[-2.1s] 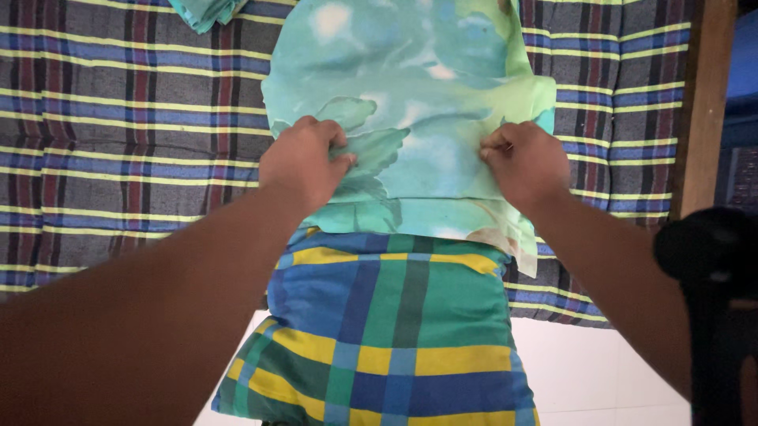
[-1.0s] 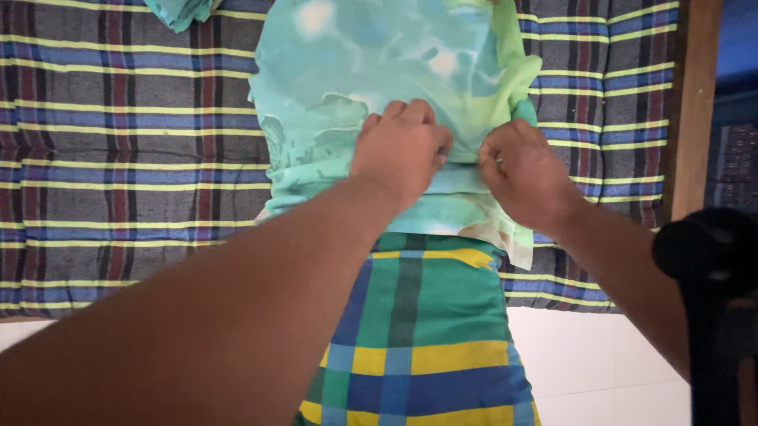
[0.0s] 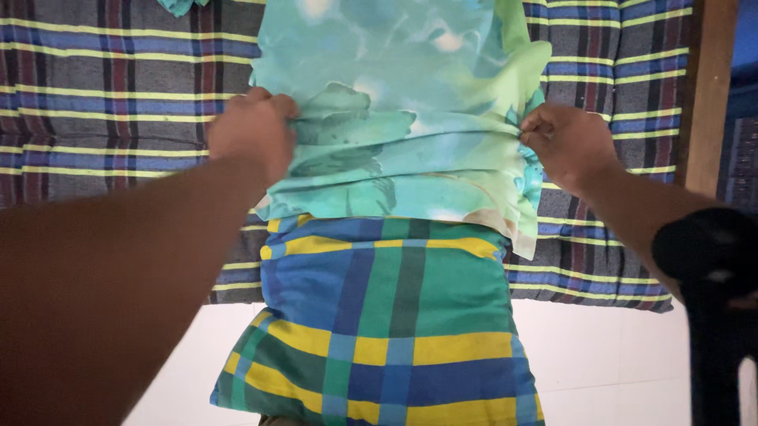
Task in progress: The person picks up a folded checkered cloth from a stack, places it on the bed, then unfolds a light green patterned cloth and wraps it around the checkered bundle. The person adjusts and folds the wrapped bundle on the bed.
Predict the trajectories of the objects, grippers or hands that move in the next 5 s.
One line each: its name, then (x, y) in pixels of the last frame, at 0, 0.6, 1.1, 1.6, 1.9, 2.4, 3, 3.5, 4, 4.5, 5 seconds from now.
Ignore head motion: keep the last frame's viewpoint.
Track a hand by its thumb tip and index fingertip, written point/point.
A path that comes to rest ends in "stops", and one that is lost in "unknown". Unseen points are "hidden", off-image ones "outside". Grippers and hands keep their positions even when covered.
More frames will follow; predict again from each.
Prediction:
light green patterned pillowcase: (397, 109) (385, 106) (386, 107) (397, 121) (402, 128) (416, 142) (401, 127) (398, 132) (401, 134) (406, 134) (418, 157)
blue, green and yellow checkered pillow: (385, 317) (385, 317) (385, 317) (374, 326) (385, 333) (375, 342) (383, 322) (383, 322) (383, 322) (383, 322) (386, 361)
left hand: (286, 133)/(292, 118) (266, 105)/(266, 104) (248, 93)/(249, 91) (266, 117)/(262, 119) (286, 184)/(285, 187) (286, 182)/(287, 186) (267, 148)/(260, 140) (278, 173)/(284, 181) (284, 188)/(295, 194) (275, 192)/(280, 202) (281, 271)/(276, 279)
right hand: (521, 138)/(526, 130) (519, 114)/(522, 112) (520, 107)/(522, 104) (513, 166)/(513, 168) (514, 171)/(511, 173) (514, 239)/(518, 243) (541, 155)/(533, 153) (521, 171)/(513, 171) (506, 198)/(498, 198) (494, 215)/(488, 209) (508, 316)/(495, 290)

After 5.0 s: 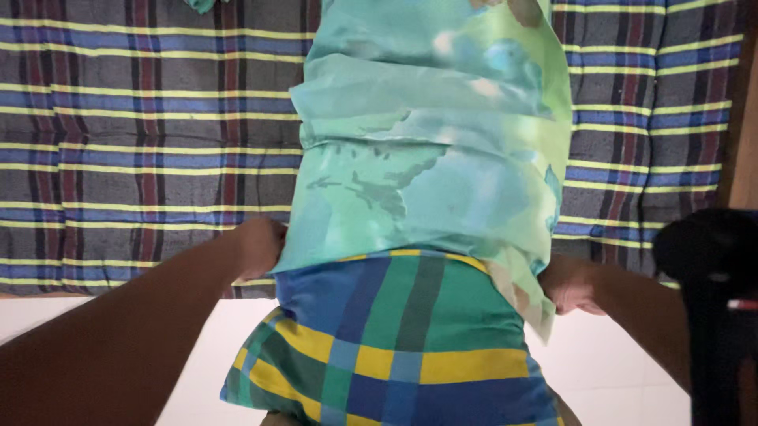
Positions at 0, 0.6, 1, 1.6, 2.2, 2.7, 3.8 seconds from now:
light green patterned pillowcase: (426, 136) (427, 140) (427, 132) (433, 131) (430, 123) (431, 120) (422, 125)
left hand: (292, 252)/(287, 260) (302, 155)/(303, 168) (287, 159)/(286, 165) (335, 160)/(329, 142) (344, 118)/(334, 94) (349, 102)/(347, 104) (297, 134)/(295, 139)
right hand: (520, 295)/(506, 270) (549, 167)/(550, 178) (555, 181)/(556, 185) (516, 179)/(520, 168) (493, 143)/(503, 130) (493, 125)/(501, 125) (552, 168)/(549, 166)

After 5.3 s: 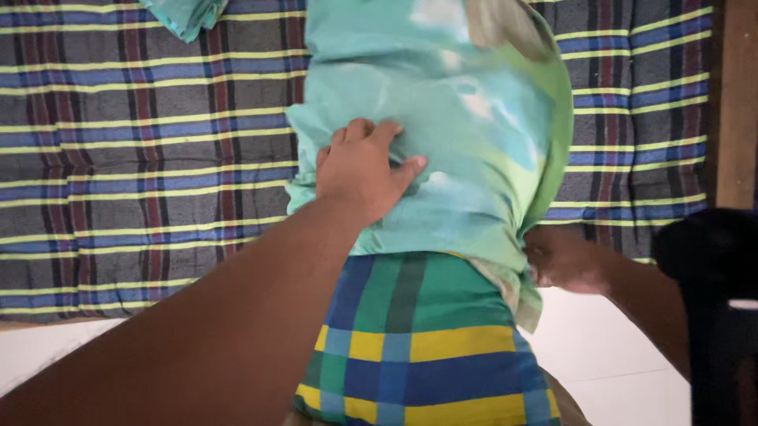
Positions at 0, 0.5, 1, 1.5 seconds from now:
light green patterned pillowcase: (429, 136) (434, 138) (431, 139) (437, 163)
blue, green and yellow checkered pillow: (409, 334) (411, 336) (411, 336) (415, 362)
left hand: (419, 162)/(394, 127) (412, 191)/(398, 148) (415, 171)/(409, 167) (418, 235)/(404, 236)
right hand: (522, 251)/(517, 255) (541, 226)/(556, 215) (528, 185)/(530, 186) (497, 268)/(506, 284)

